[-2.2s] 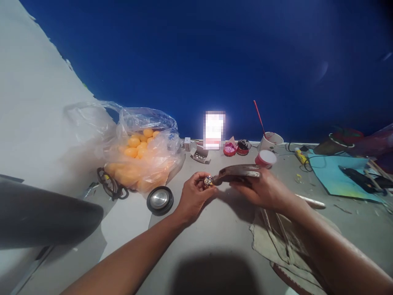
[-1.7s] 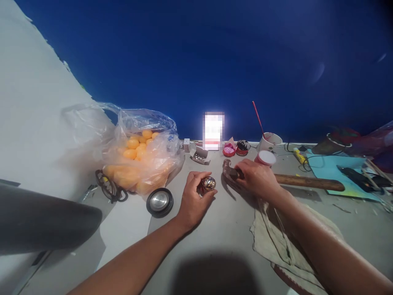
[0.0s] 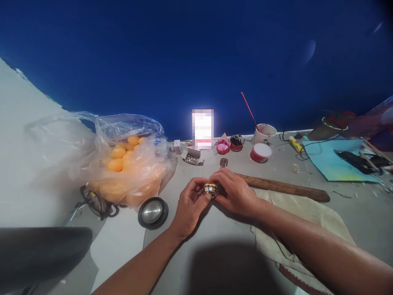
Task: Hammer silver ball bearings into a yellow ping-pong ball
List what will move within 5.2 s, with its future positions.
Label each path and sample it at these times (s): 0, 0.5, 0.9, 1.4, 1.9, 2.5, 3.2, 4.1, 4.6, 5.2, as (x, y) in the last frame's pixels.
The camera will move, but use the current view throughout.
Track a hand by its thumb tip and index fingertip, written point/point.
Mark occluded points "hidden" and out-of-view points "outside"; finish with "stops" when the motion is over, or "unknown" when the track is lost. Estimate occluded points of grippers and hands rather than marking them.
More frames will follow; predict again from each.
yellow ball with silver studs: (210, 191) (207, 184) (210, 189) (210, 192) (207, 190) (197, 193) (195, 200) (197, 185) stops
left hand: (214, 193)/(210, 186) (208, 187)/(209, 181) (211, 189)/(210, 185) (210, 189)/(216, 189) (204, 185)/(210, 186) (198, 183)/(199, 187) (199, 188)/(199, 196) (191, 177)/(202, 175) (187, 173)/(203, 173) (187, 174)/(204, 176)
right hand: (215, 192)/(209, 187) (213, 193)/(211, 184) (212, 196)/(210, 186) (207, 203)/(206, 188) (206, 200)/(208, 185) (215, 184)/(213, 184) (202, 166)/(205, 171) (201, 170)/(202, 170) stops

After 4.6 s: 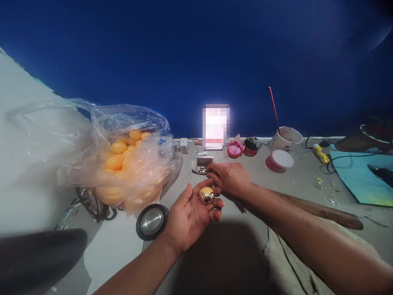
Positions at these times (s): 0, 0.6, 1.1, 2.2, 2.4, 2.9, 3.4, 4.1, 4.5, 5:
left hand: (195, 181)/(213, 182) (194, 182)/(213, 185) (194, 181)/(213, 185) (195, 182)/(212, 188) (195, 183)/(213, 188) (196, 184)/(213, 189) (198, 185)/(213, 190) (198, 185)/(213, 190) (197, 184)/(213, 184) (196, 183)/(209, 176)

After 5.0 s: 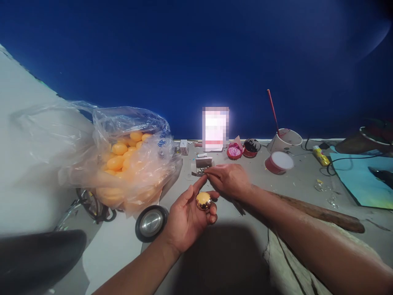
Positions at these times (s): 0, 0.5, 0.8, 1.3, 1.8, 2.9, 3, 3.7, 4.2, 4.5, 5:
claw hammer with wooden handle: (298, 205) (298, 205) (298, 205) (298, 205) (298, 205) (298, 205) (298, 205) (290, 198) (277, 181) (259, 183) (264, 178)
yellow ball with silver studs: (203, 201) (202, 205) (204, 207) (209, 198) (208, 208) (204, 193) (205, 192) (204, 191) (209, 195) (211, 197) (214, 201)
left hand: (195, 184)/(209, 177) (197, 187)/(208, 195) (198, 188)/(209, 200) (211, 199)/(216, 187) (216, 207)/(215, 201) (214, 200)/(207, 183) (213, 199)/(208, 183) (214, 199)/(206, 182) (219, 205)/(210, 185) (224, 206)/(216, 193) (225, 209)/(214, 193)
right hand: (209, 174)/(206, 175) (211, 171)/(209, 169) (207, 177)/(205, 178) (209, 174)/(208, 176) (215, 173)/(213, 176) (212, 186)/(215, 187) (212, 187)/(215, 187) (241, 183)/(239, 179) (249, 183)/(234, 180) (233, 198)/(222, 188) (237, 192)/(225, 183)

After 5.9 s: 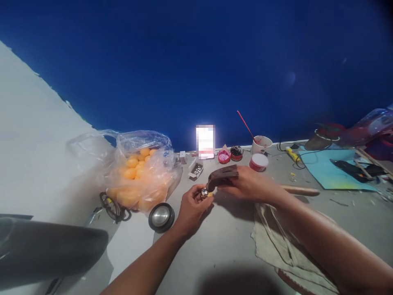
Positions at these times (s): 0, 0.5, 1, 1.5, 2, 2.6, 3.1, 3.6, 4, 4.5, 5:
claw hammer with wooden handle: (237, 176) (244, 166) (238, 174) (236, 178) (237, 178) (244, 169) (237, 179) (242, 175) (239, 175) (243, 173) (239, 177)
left hand: (214, 197)/(210, 189) (214, 200)/(210, 187) (215, 200)/(211, 187) (214, 199)/(210, 188) (215, 197)/(211, 191) (214, 195)/(208, 183) (214, 198)/(208, 186) (215, 200)/(212, 193) (212, 198)/(210, 187) (215, 200)/(212, 185) (219, 204)/(213, 189)
right hand: (220, 187)/(212, 185) (222, 178)/(213, 173) (220, 185)/(211, 181) (218, 189)/(209, 186) (220, 189)/(208, 186) (221, 180)/(213, 176) (220, 189)/(213, 187) (220, 185)/(211, 183) (222, 188)/(212, 185) (222, 184)/(215, 182) (223, 187)/(214, 187)

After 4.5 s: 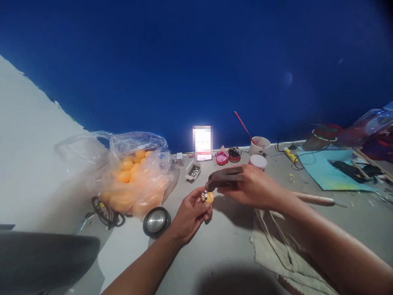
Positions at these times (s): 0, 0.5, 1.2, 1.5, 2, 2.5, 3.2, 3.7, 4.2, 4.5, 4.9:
left hand: (213, 205)/(210, 189) (217, 209)/(212, 193) (216, 206)/(212, 193) (216, 207)/(209, 190) (216, 205)/(210, 191) (216, 208)/(211, 192) (216, 206)/(210, 192) (218, 211)/(210, 193) stops

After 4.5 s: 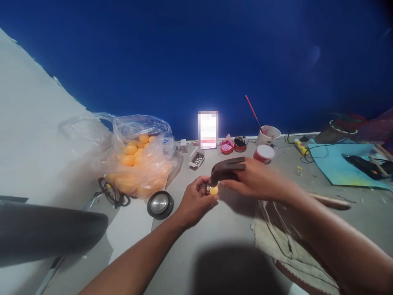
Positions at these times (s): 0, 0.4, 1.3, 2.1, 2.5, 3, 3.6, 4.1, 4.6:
claw hammer with wooden handle: (243, 168) (241, 168) (249, 164) (245, 159) (242, 163) (245, 159) stops
right hand: (226, 178)/(216, 176) (224, 179)/(215, 177) (222, 175)/(210, 165) (223, 172)/(223, 170) (222, 175)/(225, 174) (222, 172)/(222, 170) (223, 171)/(222, 168) (225, 167)/(227, 167) (226, 162)/(226, 160)

